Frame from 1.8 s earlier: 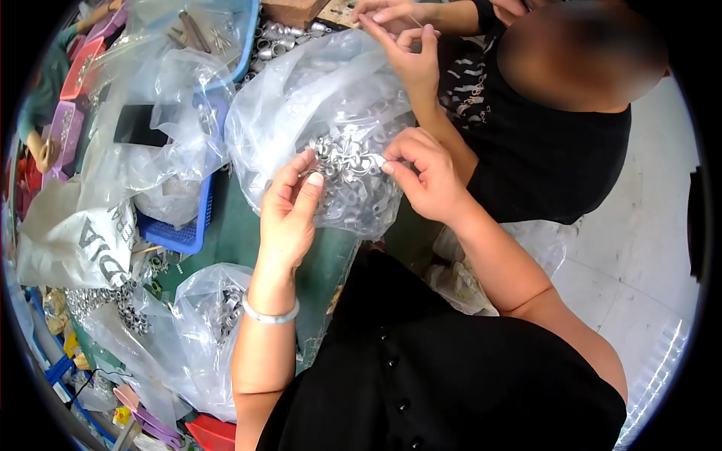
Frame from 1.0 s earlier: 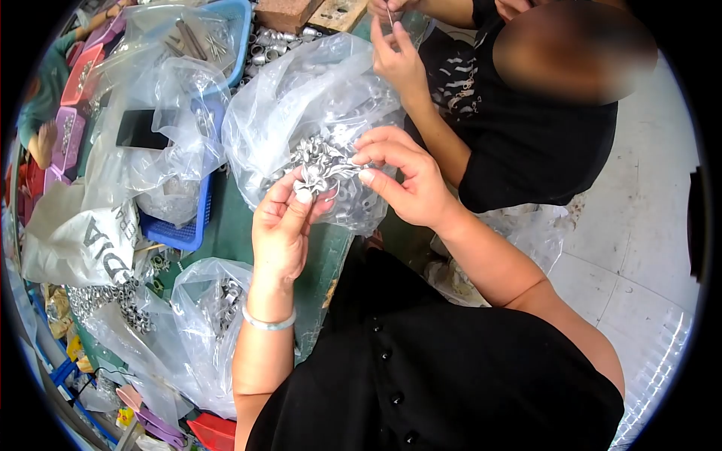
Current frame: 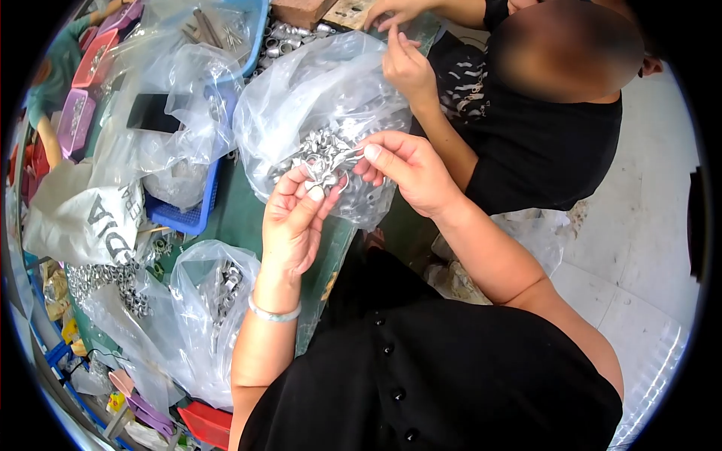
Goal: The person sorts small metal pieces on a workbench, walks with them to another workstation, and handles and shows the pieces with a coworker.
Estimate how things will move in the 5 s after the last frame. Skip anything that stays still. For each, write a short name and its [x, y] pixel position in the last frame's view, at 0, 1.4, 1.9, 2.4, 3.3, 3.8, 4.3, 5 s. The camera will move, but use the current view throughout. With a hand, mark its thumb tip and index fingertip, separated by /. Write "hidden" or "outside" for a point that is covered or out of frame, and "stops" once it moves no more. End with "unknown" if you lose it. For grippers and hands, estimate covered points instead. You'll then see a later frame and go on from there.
silver metal casting cluster with rings: [331, 170] [342, 181] [339, 177] [336, 181] [331, 190] [326, 199] [324, 195] [337, 198]
left hand: [318, 190]/[315, 165] [312, 196]/[327, 174] [300, 190]/[330, 195] [294, 192]/[327, 198] [329, 211]/[317, 184] [326, 219]/[309, 186] [328, 215]/[305, 180] [315, 213]/[312, 205]
right hand: [369, 149]/[356, 155] [372, 156]/[369, 174] [372, 159]/[370, 178] unknown

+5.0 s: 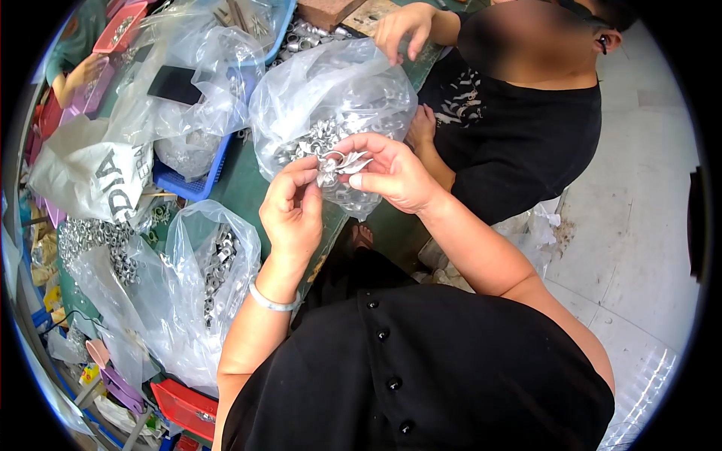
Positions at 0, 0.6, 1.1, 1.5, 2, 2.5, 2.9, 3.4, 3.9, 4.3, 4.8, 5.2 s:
silver metal casting cluster with rings: [338, 167] [338, 175] [332, 182] [327, 181] [337, 148] [374, 112] [390, 87] [396, 73] outside stops
left hand: [316, 183]/[315, 174] [315, 187]/[310, 176] [313, 191]/[299, 172] [307, 192]/[302, 183] [318, 156]/[316, 152] [351, 121]/[353, 115] [374, 104]/[379, 95] [390, 99]/[390, 92] [352, 110]/[353, 92] [288, 142]/[282, 122] [319, 141]/[313, 118] [340, 135]/[334, 114]
right hand: [353, 180]/[337, 150] [356, 188]/[338, 154] [352, 191]/[334, 159] [349, 191]/[329, 157] [368, 177]/[355, 159] [392, 139]/[384, 119] [384, 145]/[382, 135] [338, 136]/[328, 118] [324, 131]/[319, 121] [345, 112]/[340, 106] [347, 113]/[337, 123] [359, 108]/[347, 118]

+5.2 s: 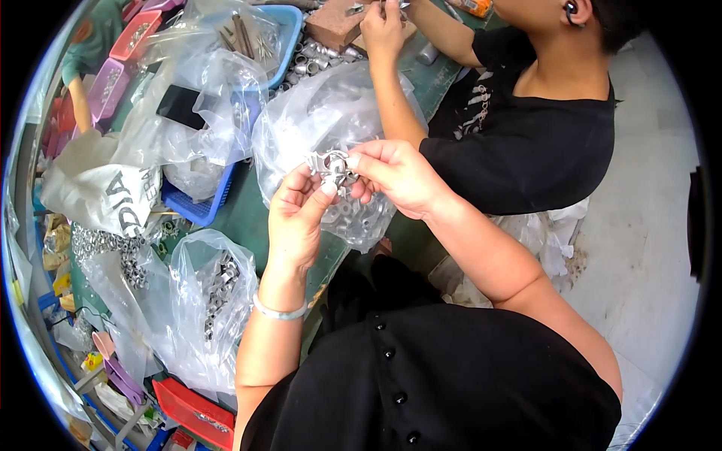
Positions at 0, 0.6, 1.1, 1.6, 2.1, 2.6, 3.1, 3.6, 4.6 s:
silver metal casting cluster: [333, 171] [319, 177] [299, 200] [296, 234] [309, 236] [303, 258] [281, 271] [265, 285] [269, 293]
left hand: [331, 185]/[326, 160] [296, 185]/[307, 167] [272, 208]/[285, 190] [263, 238]/[278, 221] [300, 261]/[297, 233] [287, 274]/[285, 245] [256, 285]/[264, 260] [236, 304]/[257, 261] [234, 302]/[262, 279]
right hand: [351, 157]/[340, 167] [341, 173]/[329, 182] [323, 199]/[313, 208] [317, 213]/[305, 216] [330, 234]/[321, 227] [339, 264]/[321, 253] [316, 267]/[300, 250] [289, 270]/[271, 259] [302, 279]/[288, 274]

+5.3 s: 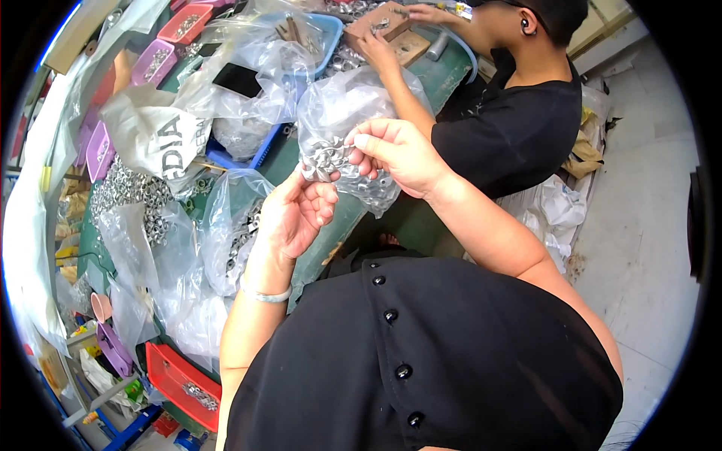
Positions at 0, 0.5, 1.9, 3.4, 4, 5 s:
silver metal casting cluster: [325, 159] [327, 156] [336, 112] [335, 104] stops
left hand: [297, 164]/[334, 174] [298, 161]/[336, 175] [324, 113]/[334, 118] [331, 106]/[331, 113] [327, 117]/[324, 109] [347, 136]/[353, 133]
right hand: [357, 138]/[347, 144] [357, 136]/[349, 144] [359, 126]/[348, 114] [371, 136]/[375, 136] [386, 136]/[386, 140] [382, 141]/[382, 135]

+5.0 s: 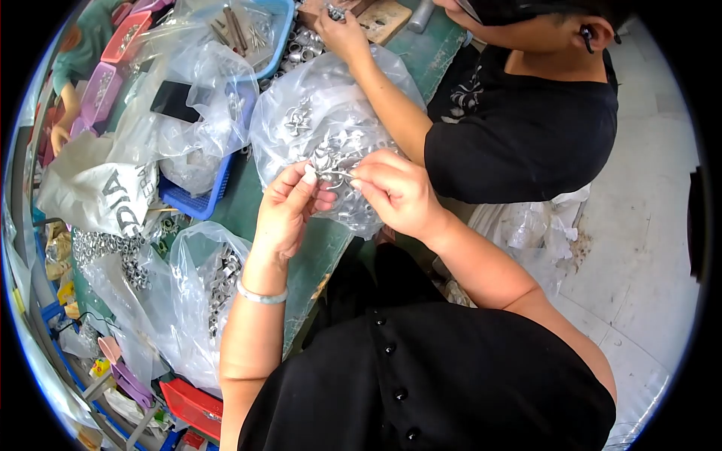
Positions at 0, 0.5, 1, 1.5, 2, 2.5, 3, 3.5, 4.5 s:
silver metal casting cluster with rings: [335, 12] [335, 12] [335, 12] [335, 12] [335, 12] [335, 12] [275, 43] [272, 45] [342, 253]
silver metal cluster with leaf shapes: [331, 171] [321, 173] [311, 189] [301, 205] [298, 200] [262, 207] [229, 225] [219, 223] [223, 287]
left hand: [310, 175]/[319, 168] [302, 180]/[305, 167] [289, 198]/[299, 191] [280, 214]/[291, 209] [275, 211]/[286, 206] [245, 213]/[256, 211] [210, 232]/[222, 225] [201, 234]/[212, 225] [203, 308]/[215, 293]
right hand: [359, 183]/[358, 176] [353, 189]/[352, 179] [349, 194]/[348, 189] [649, 388]/[573, 407] unknown

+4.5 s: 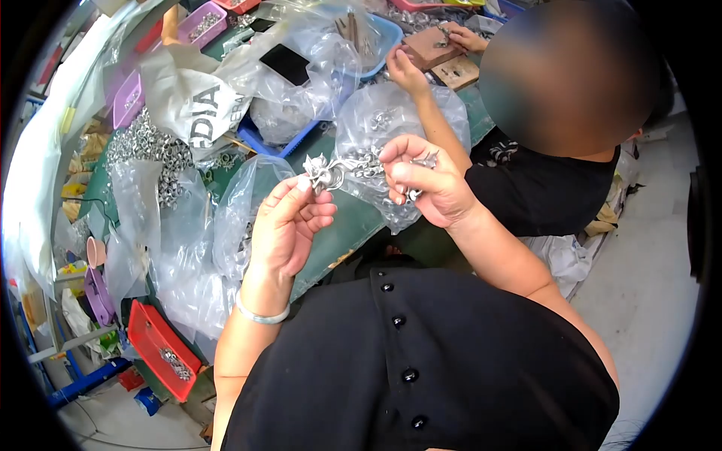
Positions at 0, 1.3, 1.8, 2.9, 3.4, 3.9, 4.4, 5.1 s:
silver metal casting cluster with rings: [415, 180] [448, 183] [445, 180] [430, 183] [431, 174] [431, 175] [415, 188] hidden
silver metal cluster with leaf shapes: [324, 175] [377, 189] [366, 186] [365, 184] [369, 189] [366, 195] [359, 213] [332, 226]
left hand: [300, 182]/[312, 179] [345, 181]/[362, 201] [336, 185]/[355, 196] [344, 189]/[360, 205] [345, 189]/[362, 218] [337, 187]/[357, 225] [337, 192]/[363, 198] [320, 213]/[330, 216]
right hand: [400, 165]/[388, 161] [404, 182]/[404, 189] [404, 178]/[402, 184] [387, 184]/[393, 194] [391, 177]/[403, 187] [392, 180]/[404, 195] [381, 195]/[386, 206] [399, 152]/[386, 132]

